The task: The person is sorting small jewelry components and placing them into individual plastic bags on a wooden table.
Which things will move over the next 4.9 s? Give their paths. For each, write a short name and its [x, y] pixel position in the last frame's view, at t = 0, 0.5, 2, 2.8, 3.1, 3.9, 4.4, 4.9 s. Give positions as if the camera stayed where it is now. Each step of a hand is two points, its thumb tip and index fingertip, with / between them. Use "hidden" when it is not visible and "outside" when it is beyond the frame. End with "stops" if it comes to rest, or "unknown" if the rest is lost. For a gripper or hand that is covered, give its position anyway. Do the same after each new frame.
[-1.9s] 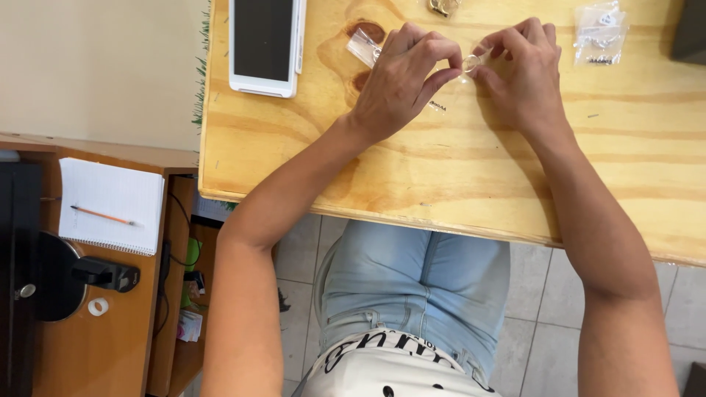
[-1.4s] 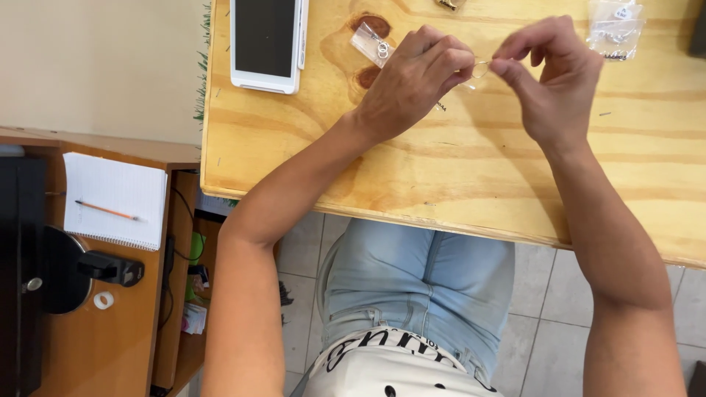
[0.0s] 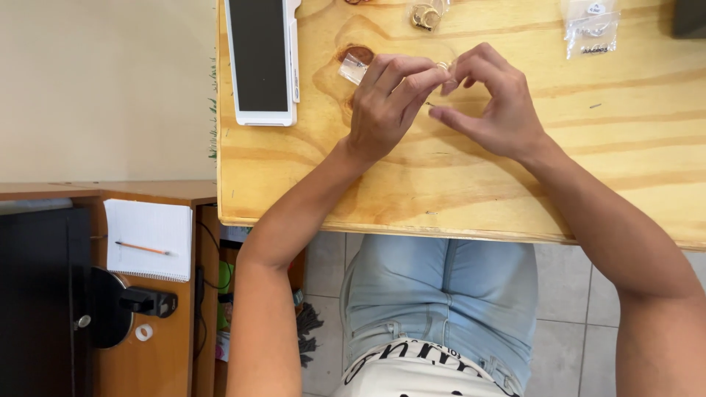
small clear plastic bag with label: [441, 75] [448, 84] [448, 75] [439, 61] [445, 83] [462, 67] [582, 55] [593, 51]
left hand: [435, 77]/[443, 69] [435, 74]/[437, 72] [441, 80]/[426, 46] [434, 76]/[433, 74] [440, 80]/[438, 76] [433, 67]/[435, 63] [461, 124]/[460, 122] [471, 167]/[455, 158]
right hand: [438, 99]/[452, 81] [446, 77]/[466, 79] [456, 70]/[489, 2] [450, 74]/[455, 70] [454, 75]/[457, 72] [487, 49]/[490, 45] [613, 26]/[629, 13] [400, 67]/[407, 57]

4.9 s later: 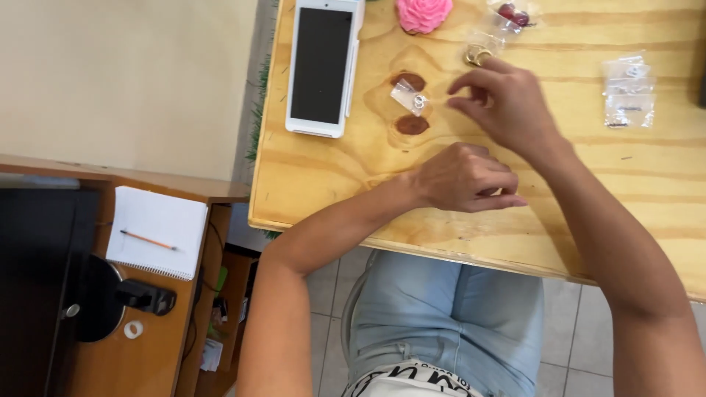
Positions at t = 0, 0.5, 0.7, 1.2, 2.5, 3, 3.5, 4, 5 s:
small clear plastic jewelry bag: [409, 97] [476, 98] [530, 99] [517, 128] [525, 129] [512, 135] [512, 140] [495, 151] [516, 124]
left hand: [522, 203]/[503, 192] [522, 190]/[513, 186] [508, 136]/[513, 131] [499, 110]/[512, 100] [510, 132]/[504, 103] [512, 122]/[511, 114] [500, 126]/[494, 127] [487, 129]/[496, 127] [514, 107]/[511, 98]
right hand: [452, 101]/[461, 93] [484, 100]/[482, 88] [538, 108]/[544, 84] [534, 124]/[536, 110] [529, 122]/[517, 132] [524, 125]/[515, 119] [523, 128]/[523, 116] [515, 142]/[514, 134] [515, 128]/[551, 76]

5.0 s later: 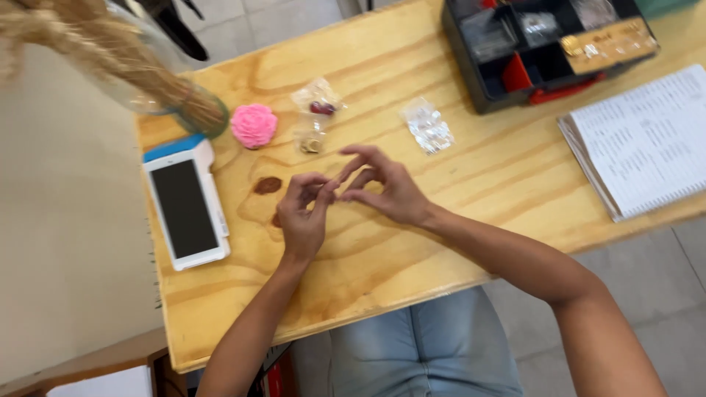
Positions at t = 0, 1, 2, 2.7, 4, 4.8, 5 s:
small clear plastic jewelry bag: [335, 196] [387, 87] [364, 145] [375, 161] [330, 149] [326, 144] [326, 144]
small silver hoop earring: hidden hidden hidden hidden [372, 163] [344, 160] [347, 161]
left hand: [333, 182]/[327, 177] [363, 111]/[368, 107] [345, 150]/[345, 144] [380, 172]/[373, 151] [318, 156]/[311, 141] [346, 166]/[344, 158] [344, 164]/[343, 160]
right hand: [343, 196]/[342, 153] [385, 76]/[380, 66] [371, 135]/[369, 125] [380, 154]/[377, 147] [376, 171]/[375, 159] [351, 164]/[349, 159] [351, 163]/[349, 158]

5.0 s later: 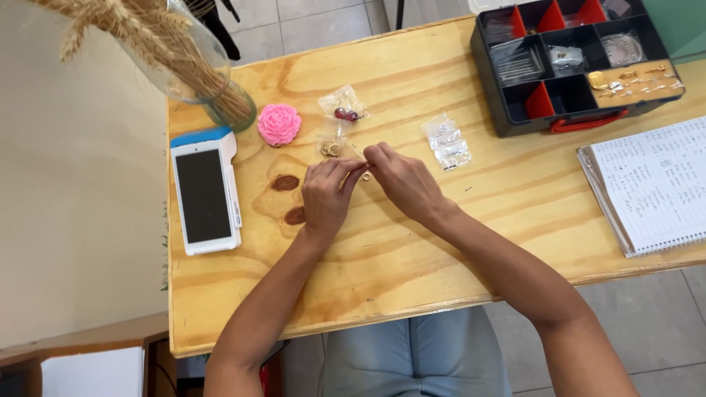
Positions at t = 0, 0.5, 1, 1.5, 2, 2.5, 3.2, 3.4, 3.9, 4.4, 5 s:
small silver hoop earring: [367, 165] [358, 159] [361, 161] [359, 164] [362, 164] [401, 84] [421, 101] [426, 109] [388, 134] [376, 128] [379, 139]
left hand: [365, 168]/[364, 164] [351, 161]/[350, 161] [355, 159]/[351, 159] [352, 164]/[353, 161] [352, 165]/[352, 164] [342, 164]/[337, 144] [354, 169]/[357, 163] [357, 138]/[355, 122] [373, 148]/[366, 143] [356, 141]/[361, 138] [355, 147]/[367, 136]
right hand: [370, 168]/[370, 163] [360, 164]/[365, 156] [361, 159]/[366, 157] [362, 156]/[365, 160] [363, 158]/[368, 160] [397, 92]/[407, 92] [424, 102]/[434, 98] [421, 104]/[437, 97] [397, 112]/[403, 119] [370, 137]/[392, 108] [374, 132]/[387, 121]

